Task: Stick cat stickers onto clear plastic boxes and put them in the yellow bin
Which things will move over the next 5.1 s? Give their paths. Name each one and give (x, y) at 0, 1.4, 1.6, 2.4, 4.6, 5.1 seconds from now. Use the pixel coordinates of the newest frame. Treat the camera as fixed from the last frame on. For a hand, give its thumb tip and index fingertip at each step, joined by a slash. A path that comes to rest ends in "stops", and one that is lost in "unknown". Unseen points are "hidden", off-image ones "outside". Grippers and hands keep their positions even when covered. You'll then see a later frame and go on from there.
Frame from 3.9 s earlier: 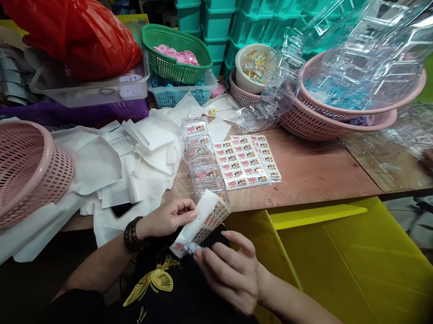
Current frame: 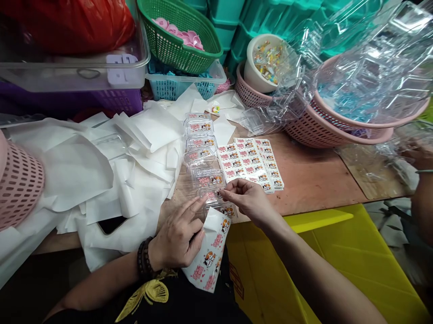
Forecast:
cat sticker sheet: (208, 252) (199, 250) (190, 249) (162, 246) (262, 255) (338, 304)
row of clear plastic boxes: (208, 182) (208, 182) (211, 180) (215, 170) (263, 249) hidden
left hand: (201, 231)/(199, 237) (186, 230)/(184, 238) unknown
right hand: (216, 189)/(226, 192) (239, 208)/(239, 186) (223, 212)/(234, 176) (233, 180)/(230, 166) (261, 244)/(254, 241) unknown

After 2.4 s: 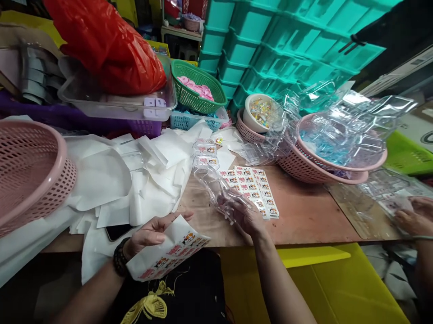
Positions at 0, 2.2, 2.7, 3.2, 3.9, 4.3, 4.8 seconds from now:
cat sticker sheet: (169, 249) (259, 292) outside (323, 295) (197, 254) (189, 243) (190, 238)
row of clear plastic boxes: (216, 191) (252, 284) hidden hidden hidden hidden hidden
short stack of clear plastic boxes: (205, 154) (205, 154) (205, 154) (205, 154) (205, 154) (201, 158) (219, 152)
left hand: (163, 240)/(183, 228) (277, 302)/(267, 296) outside (322, 273)/(302, 272) (190, 254)/(189, 236) (179, 235)/(177, 243) (178, 231)/(177, 238)
right hand: (231, 201)/(229, 189) (257, 281)/(250, 277) unknown

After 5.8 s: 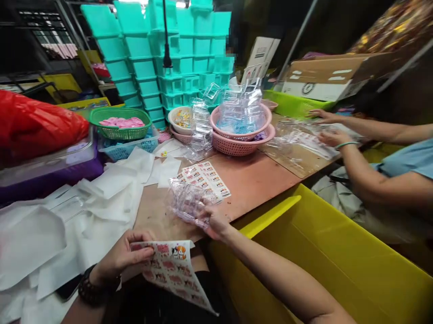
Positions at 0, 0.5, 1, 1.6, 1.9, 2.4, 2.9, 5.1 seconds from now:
cat sticker sheet: (175, 272) (157, 260) (153, 261) (157, 294) (166, 254) (172, 256) (173, 256) (179, 280)
short stack of clear plastic boxes: (189, 202) (156, 212) (155, 214) (155, 214) (155, 214) (155, 214) (155, 214) hidden
cat sticker: hidden hidden hidden (153, 258) (154, 212) (153, 217) (158, 218) hidden
left hand: (153, 249)/(148, 257) (146, 249)/(141, 256) (150, 258)/(153, 236) (147, 263)/(147, 266) (149, 258)/(151, 260) (155, 262)/(153, 267) (157, 263)/(156, 267) (169, 281)/(168, 281)
right hand: (199, 213)/(194, 196) (166, 221)/(172, 242) (155, 250)/(157, 252) (167, 244)/(158, 251) (152, 210)/(165, 210) (146, 215)/(160, 214) (156, 213)/(161, 214) unknown

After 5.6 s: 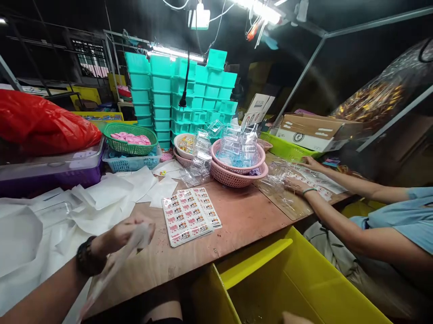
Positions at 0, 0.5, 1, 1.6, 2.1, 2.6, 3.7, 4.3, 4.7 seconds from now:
cat sticker sheet: (118, 265) (194, 187) (212, 189) (133, 211) (115, 198) (133, 191) (122, 242) (132, 258) (133, 225)
long row of clear plastic boxes: (202, 157) (204, 156) (207, 155) (184, 166) (161, 216) (157, 222) (152, 198) stops
left hand: (154, 227)/(146, 239) (201, 165)/(199, 166) (209, 164)/(204, 164) (162, 183)/(164, 176) (143, 182)/(145, 184) (154, 170)/(152, 171) (124, 234)/(128, 237) (128, 223)/(138, 226) (123, 205)/(129, 210)

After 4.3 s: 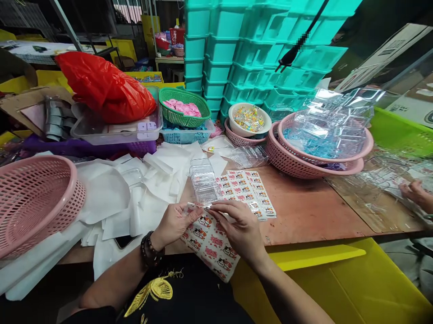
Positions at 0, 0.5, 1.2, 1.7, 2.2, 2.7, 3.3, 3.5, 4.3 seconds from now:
cat sticker sheet: (211, 243) (205, 211) (200, 204) (202, 204) (201, 204) (204, 196) (201, 198) (198, 208) (200, 218)
cat sticker: hidden (228, 163) (199, 160) stops
left hand: (204, 211)/(206, 210) (196, 191)/(196, 193) (200, 184)/(200, 182) (201, 184)/(201, 184) (203, 184)/(201, 182) (198, 176)/(198, 175) (196, 191)/(191, 180) (199, 199)/(198, 187) (196, 204)/(188, 202)
right hand: (212, 208)/(209, 209) (236, 172)/(235, 173) (197, 158)/(206, 158) (197, 159)/(207, 159) (199, 162)/(205, 162) (199, 164)/(205, 161) (211, 191)/(214, 189) (212, 193)/(214, 197) (226, 189)/(220, 190)

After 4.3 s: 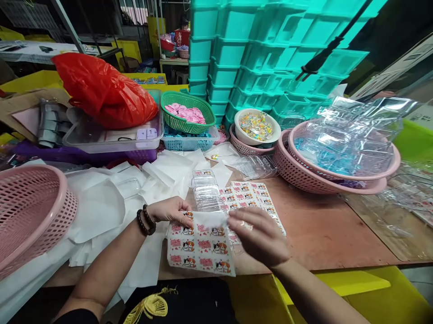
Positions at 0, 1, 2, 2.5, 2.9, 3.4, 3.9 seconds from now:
cat sticker sheet: (200, 243) (203, 228) (212, 239) (204, 242) (211, 240) (211, 237) hidden
cat sticker: (228, 221) (204, 181) stops
cat sticker: hidden hidden hidden (205, 226) (207, 189) stops
left hand: (197, 227)/(188, 221) (198, 210)/(196, 208) (203, 220)/(203, 215) (207, 231)/(204, 233) (202, 218)/(198, 222) (201, 215)/(191, 223) unknown
right hand: (232, 216)/(225, 217) (202, 176)/(210, 182) (203, 213)/(205, 218) (215, 236)/(204, 238) (209, 183)/(218, 188) (203, 185)/(212, 189) (212, 187)/(219, 179)

